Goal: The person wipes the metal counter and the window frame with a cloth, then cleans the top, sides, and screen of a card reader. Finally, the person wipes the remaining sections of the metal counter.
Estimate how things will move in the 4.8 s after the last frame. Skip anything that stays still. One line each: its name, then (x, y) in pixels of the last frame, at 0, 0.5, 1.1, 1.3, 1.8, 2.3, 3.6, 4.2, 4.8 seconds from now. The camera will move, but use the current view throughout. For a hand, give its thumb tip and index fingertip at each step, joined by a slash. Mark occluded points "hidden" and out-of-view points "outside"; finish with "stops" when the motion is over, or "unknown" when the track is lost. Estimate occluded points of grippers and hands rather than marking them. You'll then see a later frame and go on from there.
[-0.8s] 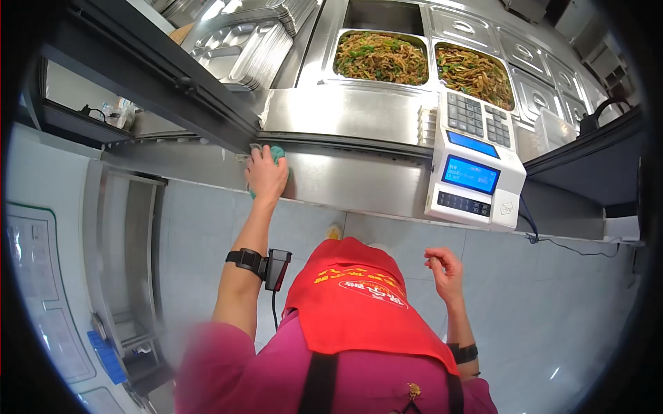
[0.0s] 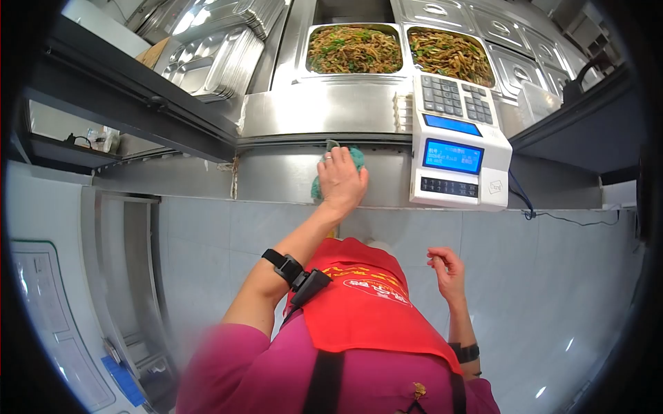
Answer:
teal cleaning cloth: (339, 170) (381, 167) (378, 168) (349, 170) (340, 169) (380, 171) (244, 171) (252, 169) (260, 171)
left hand: (361, 168)/(346, 153) (402, 178)/(411, 160) (397, 175)/(402, 154) (367, 175)/(368, 152) (358, 171)/(357, 152) (399, 176)/(401, 154) (253, 163)/(243, 156) (263, 161)/(248, 153) (277, 164)/(262, 156)

